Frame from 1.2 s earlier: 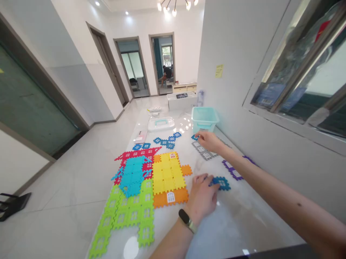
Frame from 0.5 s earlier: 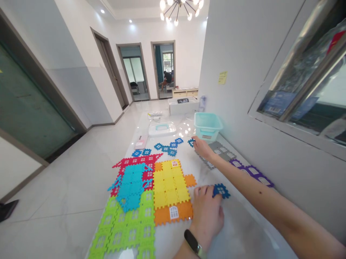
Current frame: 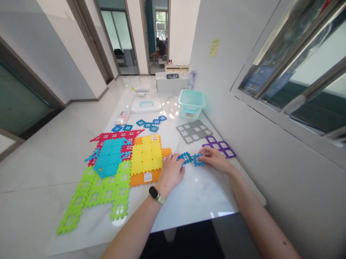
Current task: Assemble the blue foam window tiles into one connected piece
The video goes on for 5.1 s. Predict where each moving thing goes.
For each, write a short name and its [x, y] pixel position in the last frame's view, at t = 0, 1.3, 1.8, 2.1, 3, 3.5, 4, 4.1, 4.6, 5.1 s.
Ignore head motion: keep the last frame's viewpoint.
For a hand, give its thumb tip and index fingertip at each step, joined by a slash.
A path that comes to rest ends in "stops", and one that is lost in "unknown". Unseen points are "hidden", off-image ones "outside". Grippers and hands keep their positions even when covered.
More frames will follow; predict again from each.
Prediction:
blue foam window tile assembly: [184, 158] [186, 173] [187, 176] [186, 176] [187, 177] [187, 177] [187, 177] [187, 177] [187, 177] [187, 171]
blue foam window tile: [198, 160] [194, 163] [191, 166] stops
blue foam window tile: [162, 118] [162, 118] [162, 118] [162, 118] [163, 124] [163, 124] [178, 142] [176, 152] [209, 169] [204, 169]
blue foam window tile: [156, 122] [156, 122] [156, 122] [156, 122] [159, 125] [160, 125] [171, 138] [168, 148] [179, 162] hidden
left hand: [183, 167]/[187, 163] [185, 169]/[185, 165] [186, 169]/[185, 167] [186, 170]/[186, 168] [187, 172]/[188, 171] [186, 172]/[188, 170] [170, 145]/[163, 134] [175, 149]/[171, 138] [189, 166]/[189, 161] [191, 184]/[190, 169]
right hand: [199, 157]/[200, 155] [197, 170]/[191, 167] [196, 170]/[191, 171] [187, 150]/[182, 149] [162, 128]/[161, 124] [161, 128]/[164, 126] [173, 145]/[174, 136] [173, 156]/[172, 146] [205, 170]/[204, 164] [204, 169]/[207, 166]

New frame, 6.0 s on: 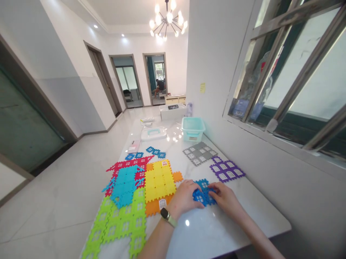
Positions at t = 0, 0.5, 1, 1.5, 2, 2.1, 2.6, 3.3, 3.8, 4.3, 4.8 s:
blue foam window tile assembly: [200, 196] [199, 196] [199, 194] [198, 193] [198, 194] [198, 194] [198, 194] [201, 196] [207, 198] [208, 195] [208, 195]
blue foam window tile: [211, 196] [212, 196] [210, 194] [209, 196] [206, 196] [206, 196] [206, 196] [205, 194] [214, 181] [214, 182] [212, 184]
left hand: [207, 211]/[202, 194] [206, 211]/[201, 197] [207, 209]/[200, 197] [205, 206]/[199, 198] [205, 207]/[199, 198] [205, 208]/[199, 198] [205, 207]/[200, 198] [203, 196]/[206, 188] [211, 210]/[209, 183] [208, 203]/[211, 194] [208, 203]/[212, 196]
right hand: [212, 192]/[208, 188] [210, 190]/[208, 191] [209, 199]/[205, 189] [210, 205]/[205, 195] [212, 206]/[205, 198] [212, 205]/[205, 198] [211, 207]/[206, 200] [208, 201]/[205, 193] [213, 183]/[214, 177] [215, 180]/[215, 175] [213, 182]/[211, 177]

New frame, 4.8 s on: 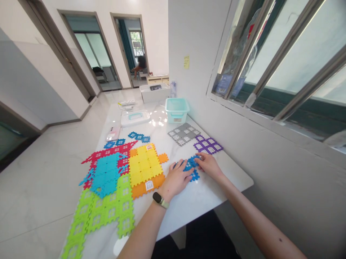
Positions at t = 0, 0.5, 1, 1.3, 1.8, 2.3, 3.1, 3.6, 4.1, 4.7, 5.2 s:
blue foam window tile assembly: [192, 171] [193, 172] [191, 174] [191, 175] [191, 175] [191, 175] [186, 168] [186, 169] [185, 167] [188, 168] [187, 171]
blue foam window tile: [146, 139] [146, 139] [146, 139] [146, 139] [144, 140] [141, 138] [192, 158] [205, 164] [198, 169] stops
blue foam window tile: [139, 137] [139, 137] [139, 137] [139, 137] [139, 137] [139, 138] [191, 157] [206, 165] [200, 170] stops
left hand: [192, 177]/[195, 171] [192, 177]/[195, 171] [193, 177]/[194, 168] [193, 175]/[195, 171] [196, 177]/[195, 168] [197, 178]/[195, 167] [192, 176]/[189, 161] [184, 164]/[187, 157] [184, 170]/[190, 165] [183, 171]/[189, 169] [184, 172]/[190, 169]
right hand: [196, 159]/[195, 155] [196, 160]/[196, 156] [195, 161]/[194, 158] [178, 150]/[176, 148] [145, 143]/[142, 142] [139, 141]/[139, 139] [193, 154]/[191, 154] [199, 165]/[198, 161] [198, 172]/[196, 166] [199, 172]/[196, 166] [200, 174]/[196, 166]

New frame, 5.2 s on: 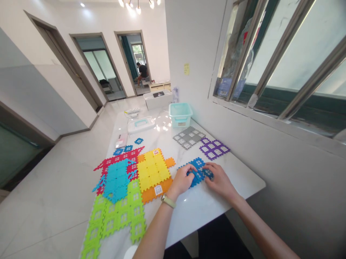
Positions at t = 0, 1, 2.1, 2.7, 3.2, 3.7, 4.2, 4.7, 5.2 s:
blue foam window tile assembly: [195, 174] [197, 172] [192, 168] [194, 165] [197, 174] [198, 177] [199, 176] [199, 178] [192, 177]
blue foam window tile: [207, 173] [206, 173] [200, 169] [203, 172] [198, 189] [200, 191] [201, 191] [200, 193] [198, 183]
blue foam window tile: [208, 173] hidden hidden [207, 172] [216, 172] [211, 172] [212, 171] [211, 172] [189, 161]
left hand: [191, 175]/[197, 172] [193, 174]/[198, 171] [191, 171]/[193, 167] [196, 173]/[195, 165] [197, 179]/[196, 174] [200, 180]/[199, 170] [200, 179]/[200, 170] [201, 180]/[201, 171] [201, 178]/[195, 169]
right hand: [208, 177]/[202, 169] [205, 174]/[201, 171] [200, 172]/[195, 164] [207, 168]/[203, 165] [214, 176]/[212, 168] [207, 174]/[206, 169] [210, 174]/[208, 169] [208, 174]/[206, 167] [191, 153]/[186, 151]

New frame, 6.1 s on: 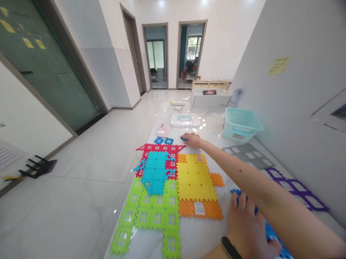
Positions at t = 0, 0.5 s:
blue foam window tile: [184, 138] [230, 149]
left hand: [277, 239]/[266, 202] [271, 232]/[258, 202]
right hand: [185, 141]/[181, 137] [234, 150]/[231, 147]

